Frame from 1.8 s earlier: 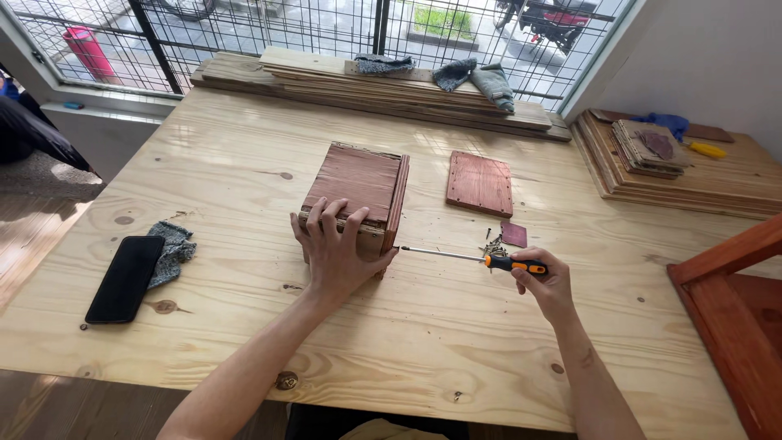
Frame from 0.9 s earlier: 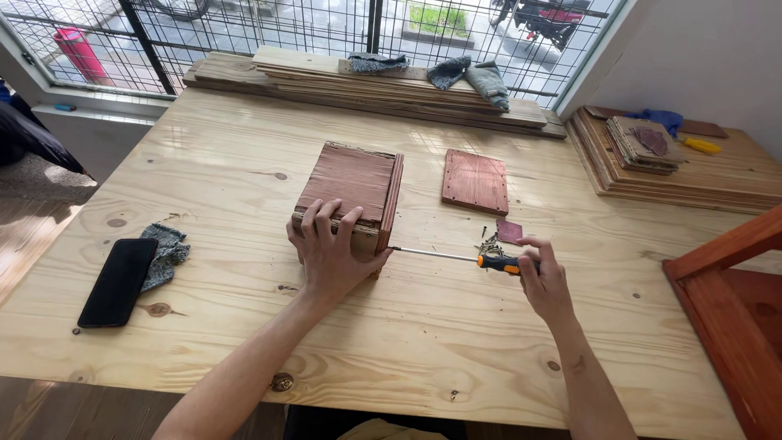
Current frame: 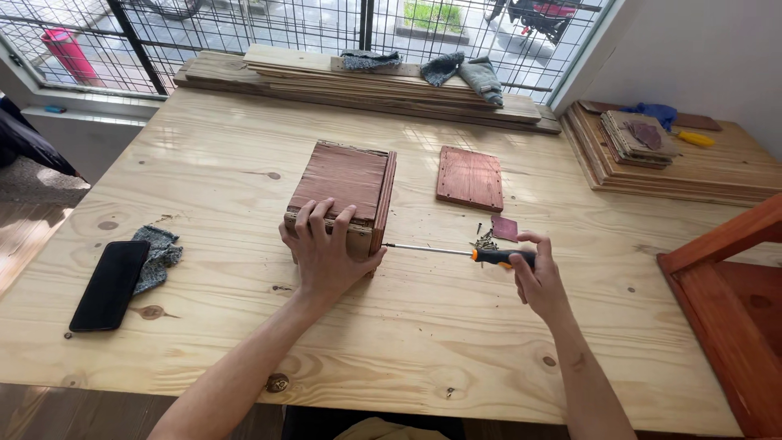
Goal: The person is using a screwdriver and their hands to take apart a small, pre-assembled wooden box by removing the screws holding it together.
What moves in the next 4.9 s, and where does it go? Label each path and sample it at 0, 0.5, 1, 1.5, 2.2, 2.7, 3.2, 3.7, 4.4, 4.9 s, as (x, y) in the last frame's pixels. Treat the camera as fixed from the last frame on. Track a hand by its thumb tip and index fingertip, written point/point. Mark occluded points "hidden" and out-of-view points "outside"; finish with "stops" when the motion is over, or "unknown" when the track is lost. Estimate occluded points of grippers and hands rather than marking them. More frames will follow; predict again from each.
right hand: (515, 257)/(520, 240) (518, 260)/(528, 241) (521, 262)/(533, 241) (523, 259)/(535, 240) (520, 254)/(514, 241) (515, 262)/(513, 242) (515, 247)/(512, 255) (524, 240)/(521, 246) (519, 259)/(514, 238) (515, 248)/(512, 247)

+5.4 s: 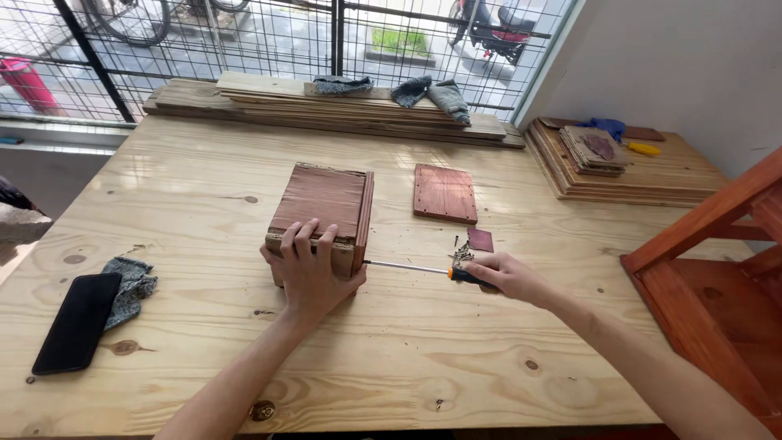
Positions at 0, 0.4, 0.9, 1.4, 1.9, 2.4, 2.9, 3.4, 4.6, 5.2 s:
orange and black screwdriver: (448, 273) (445, 268) (440, 268) (434, 255) (434, 258) (436, 259) (436, 267) (452, 269) (439, 309) (439, 309)
small dark screw: (456, 241) (456, 241) (456, 241) (456, 241) (456, 241) (456, 241) (456, 241) (456, 241) (453, 237) (361, 290)
right hand: (467, 264)/(468, 270) (463, 258)/(457, 261) (456, 275)/(456, 282) (459, 260)/(453, 242) (456, 263)/(457, 247) (456, 265)/(455, 248) (449, 271)/(460, 266) (461, 273)/(462, 279) (453, 239)/(453, 237) (364, 296)/(369, 291)

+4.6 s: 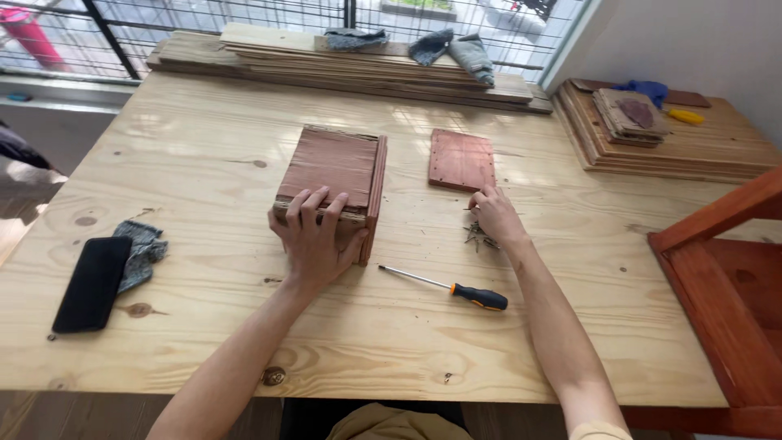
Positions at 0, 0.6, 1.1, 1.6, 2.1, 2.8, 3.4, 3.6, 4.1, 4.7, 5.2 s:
small dark screw: (469, 209) (373, 261) (373, 257) (374, 256) (374, 257) (371, 258) (364, 258) (363, 258) (368, 253) (371, 252) (374, 250)
left hand: (364, 231)/(345, 196) (378, 237)/(342, 195) (378, 239)/(344, 195) (379, 239)/(344, 195) (378, 238)/(345, 195) (378, 238)/(345, 196) (367, 237)/(340, 191) (365, 237)/(339, 190) (363, 237)/(339, 191) (372, 233)/(344, 191) (372, 235)/(344, 191)
right hand: (470, 211)/(470, 209) (376, 267)/(381, 263) (372, 264)/(375, 261) (374, 261)/(377, 260) (375, 262)/(375, 261) (369, 259)/(374, 268) (366, 263)/(364, 261) (363, 263)/(362, 260) (371, 258)/(372, 258) (378, 254)/(374, 259) (385, 254)/(388, 254)

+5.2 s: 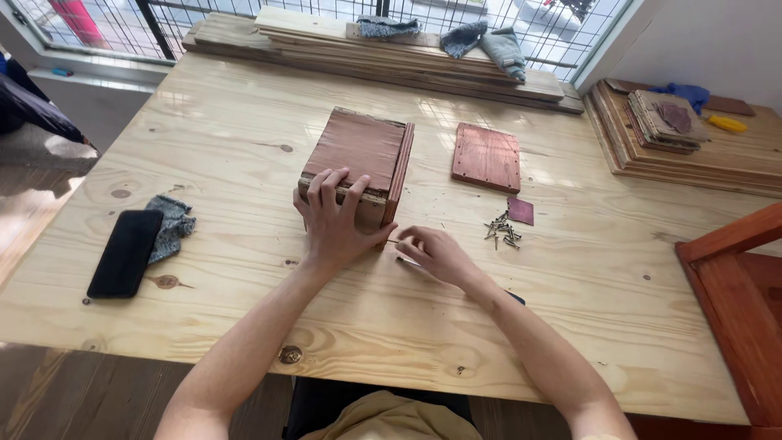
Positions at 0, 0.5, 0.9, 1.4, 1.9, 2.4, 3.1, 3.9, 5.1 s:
orange and black screwdriver: (510, 295) (482, 255) (479, 259) (480, 262) (476, 266) (471, 260) (472, 256) (475, 254) (478, 254)
left hand: (391, 225)/(367, 180) (394, 232)/(387, 189) (388, 240)/(391, 241) (386, 242)/(388, 243) (386, 243)/(391, 236) (373, 243)/(384, 186) stops
right hand: (402, 246)/(405, 246) (502, 268)/(496, 255) (499, 270)/(496, 258) (498, 272)/(495, 260) (497, 273)/(491, 262) (506, 267)/(499, 257) (518, 263)/(516, 249) (511, 267)/(509, 258) (510, 259)/(506, 258)

